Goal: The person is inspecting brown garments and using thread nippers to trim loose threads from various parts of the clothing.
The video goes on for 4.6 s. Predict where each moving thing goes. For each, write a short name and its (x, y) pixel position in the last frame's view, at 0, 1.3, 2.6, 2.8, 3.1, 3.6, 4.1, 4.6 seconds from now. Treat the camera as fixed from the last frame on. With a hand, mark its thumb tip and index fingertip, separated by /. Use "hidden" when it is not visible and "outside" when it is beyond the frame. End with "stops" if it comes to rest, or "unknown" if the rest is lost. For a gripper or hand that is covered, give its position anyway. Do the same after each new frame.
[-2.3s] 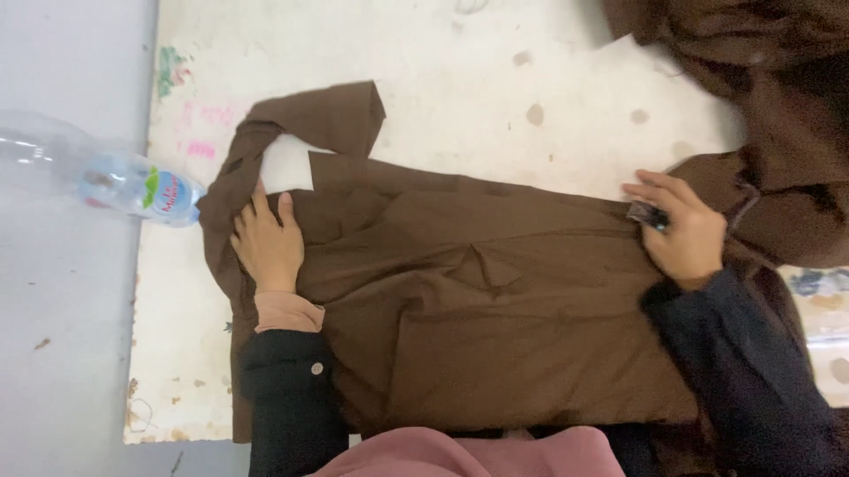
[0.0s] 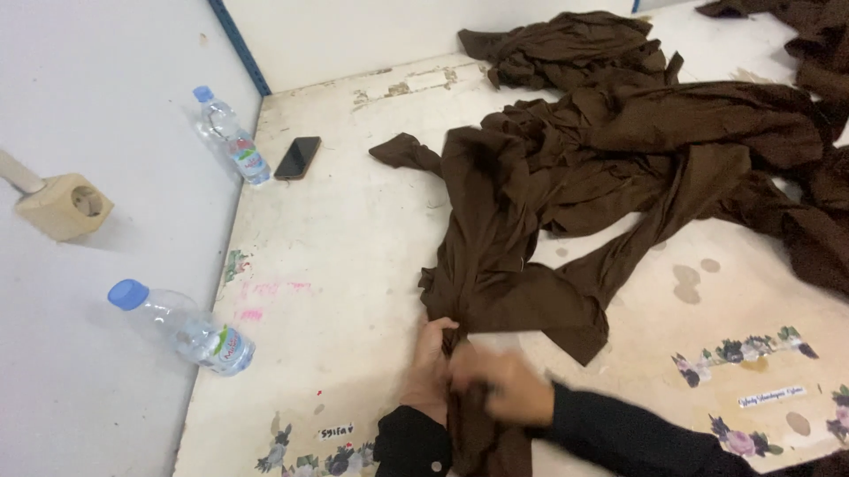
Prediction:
brown long-sleeved garment: (484, 278) (453, 340) (524, 372) (451, 168) (456, 246) (451, 236) (442, 263) (444, 319)
black and teal thread nippers: hidden (437, 394) hidden hidden hidden (611, 259) (709, 248) (629, 274)
left hand: (458, 322)/(453, 315) (357, 301)/(321, 300) (295, 293)/(219, 268) (211, 302)/(145, 284) (280, 357)/(263, 333) (319, 345)/(251, 328) (265, 344)/(250, 325) (382, 334)/(344, 291)
right hand: (490, 399)/(450, 388) (419, 411)/(406, 399) (687, 212)/(677, 214) (505, 106)/(505, 94) (683, 218)/(686, 202) (587, 268)/(621, 220) (694, 254)/(701, 243) (591, 275)/(591, 249)

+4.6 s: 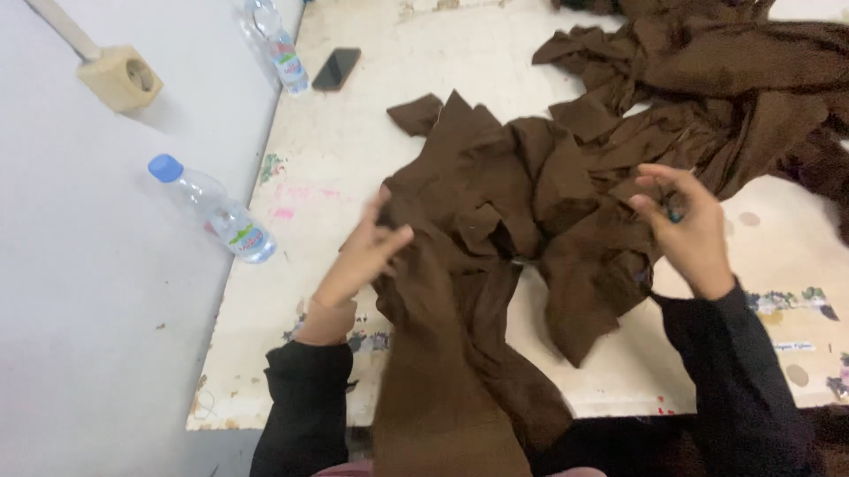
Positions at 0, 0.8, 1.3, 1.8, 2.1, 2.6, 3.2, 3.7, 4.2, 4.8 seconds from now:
brown long-sleeved garment: (471, 232) (466, 179) (483, 165) (492, 140) (479, 145) (482, 140) (483, 139) (488, 137) (494, 133) (464, 157)
black and teal thread nippers: (673, 208) (537, 268) (589, 201) (579, 191) (681, 164) (615, 233) (613, 202) (598, 213) (672, 173) (619, 222)
left hand: (410, 234)/(376, 194) (472, 218)/(463, 190) (530, 224)/(509, 171) (534, 205)/(522, 207) (506, 197)/(483, 224) (498, 199)/(484, 226) (493, 206)/(479, 227) (499, 214)/(484, 234) (560, 246)/(512, 258) (529, 209)/(529, 170)
right hand: (630, 206)/(636, 179) (536, 276)/(530, 243) (555, 201)/(554, 201) (539, 194)/(547, 202) (626, 145)/(623, 140) (550, 214)/(557, 196) (594, 218)/(600, 184) (593, 210)/(592, 200) (633, 156)/(633, 166) (567, 216)/(569, 220)

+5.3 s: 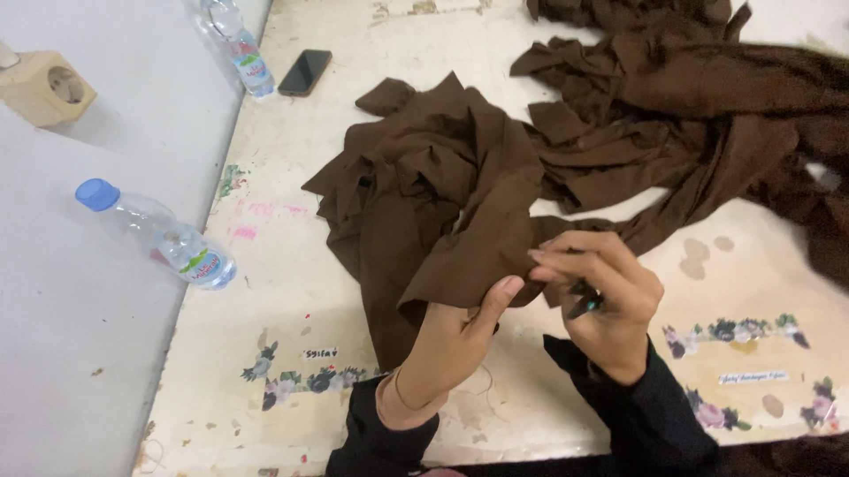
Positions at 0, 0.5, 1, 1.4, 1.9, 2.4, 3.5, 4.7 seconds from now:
brown long-sleeved garment: (431, 199) (438, 198) (450, 193) (449, 192) (438, 194) (435, 193) (439, 184) (429, 189)
black and teal thread nippers: (586, 301) (648, 314) (611, 282) (596, 291) (677, 266) (597, 278) (580, 256) (566, 301)
left hand: (512, 281)/(499, 311) (512, 305)/(516, 287) (513, 297)/(524, 291) (501, 306)/(518, 288) (494, 270)/(489, 253) (509, 290)/(508, 283) (488, 279)/(511, 243) (441, 238)/(461, 291)
right hand: (548, 259)/(540, 263) (599, 273)/(586, 300) (568, 256)/(559, 265) (542, 256)/(545, 251) (657, 255)/(654, 255) (556, 253)/(558, 248) (529, 239)/(538, 255) (518, 287)/(525, 288)

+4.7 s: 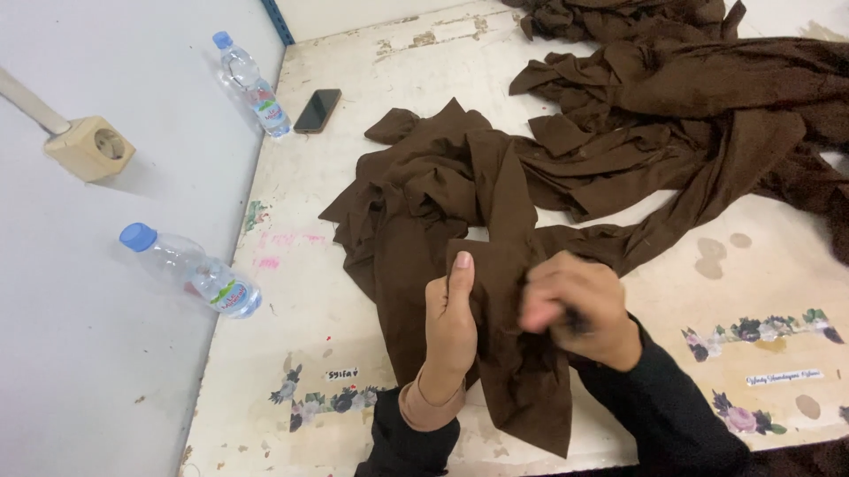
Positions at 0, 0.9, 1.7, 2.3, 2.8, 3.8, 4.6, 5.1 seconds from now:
black and teal thread nippers: (574, 319) (621, 262) (668, 231) (664, 246) (605, 281) (611, 275) (547, 316) (622, 292)
left hand: (453, 263)/(475, 314) (400, 244)/(421, 225) (488, 284)/(507, 276) (522, 300)/(503, 320) (528, 292)/(522, 319) (531, 305)/(539, 311) (515, 306)/(510, 306) (544, 300)/(533, 294)
right hand: (526, 307)/(534, 308) (615, 228)/(598, 243) (619, 212)/(615, 236) (629, 243)/(593, 214) (545, 272)/(539, 295) (611, 286)/(569, 290) (551, 329)/(553, 303) (581, 291)/(577, 310)

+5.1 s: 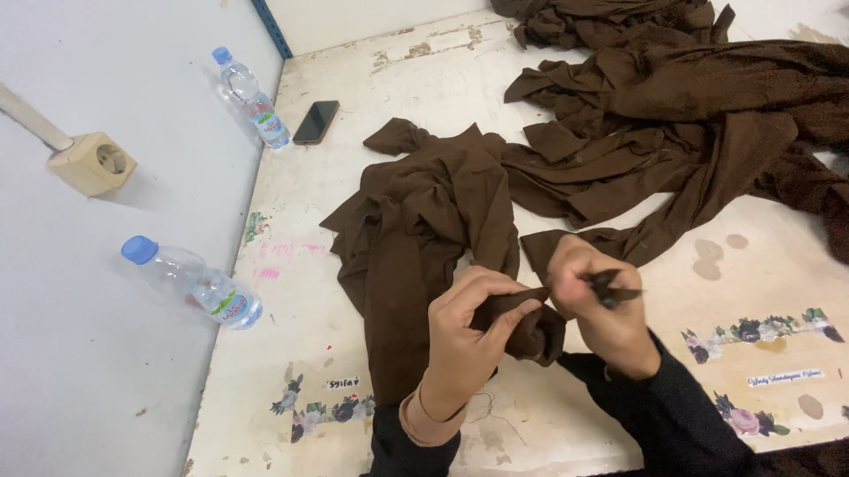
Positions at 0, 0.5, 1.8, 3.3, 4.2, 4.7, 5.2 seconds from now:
black and teal thread nippers: (610, 289) (554, 293) (658, 305) (574, 376) (604, 228) (588, 253) (557, 267)
left hand: (536, 299)/(525, 293) (516, 293)/(502, 290) (452, 264)/(474, 259) (425, 254)/(443, 245) (467, 293)/(463, 238) (506, 271)/(479, 234) (493, 255)/(498, 265)
right hand: (571, 288)/(568, 308) (535, 299)/(544, 272) (581, 273)/(581, 270) (543, 409)/(532, 363) (550, 224)/(560, 201) (533, 238)/(540, 239) (499, 252)/(517, 258)

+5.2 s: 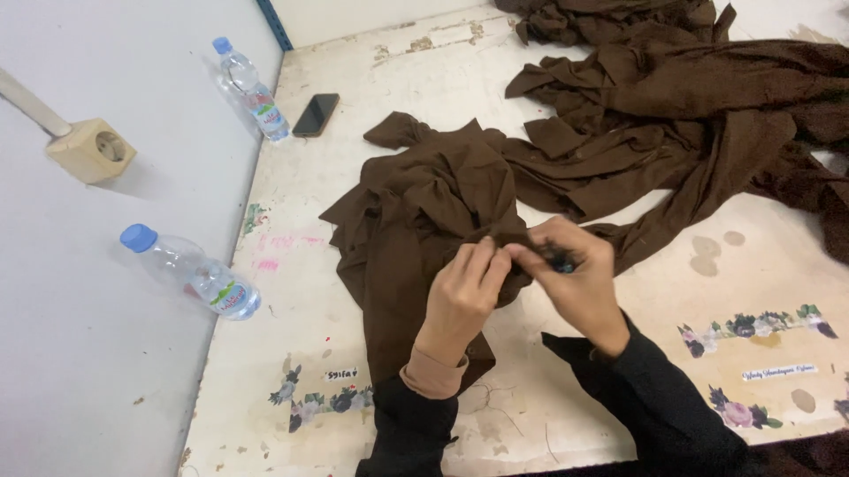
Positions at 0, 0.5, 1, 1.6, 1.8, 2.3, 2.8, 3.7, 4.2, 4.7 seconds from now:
black and teal thread nippers: (560, 258) (573, 256) (578, 261) (582, 279) (579, 283) (608, 255) (610, 241) (655, 255) (665, 272) (733, 212)
left hand: (496, 247)/(500, 256) (516, 259)/(509, 256) (517, 260)/(502, 262) (514, 258)/(511, 265) (511, 258)/(508, 265) (546, 276)/(548, 251) (456, 240)/(463, 280) (452, 263)/(484, 262) (467, 274)/(473, 298) (457, 359)/(441, 320)
right hand: (503, 243)/(521, 250) (520, 243)/(523, 244) (522, 256)/(522, 249) (521, 266)/(518, 263) (522, 269)/(517, 267) (567, 238)/(573, 232) (561, 244)/(570, 254) (588, 258)/(595, 278) (592, 269)/(617, 310) (704, 186)/(691, 187)

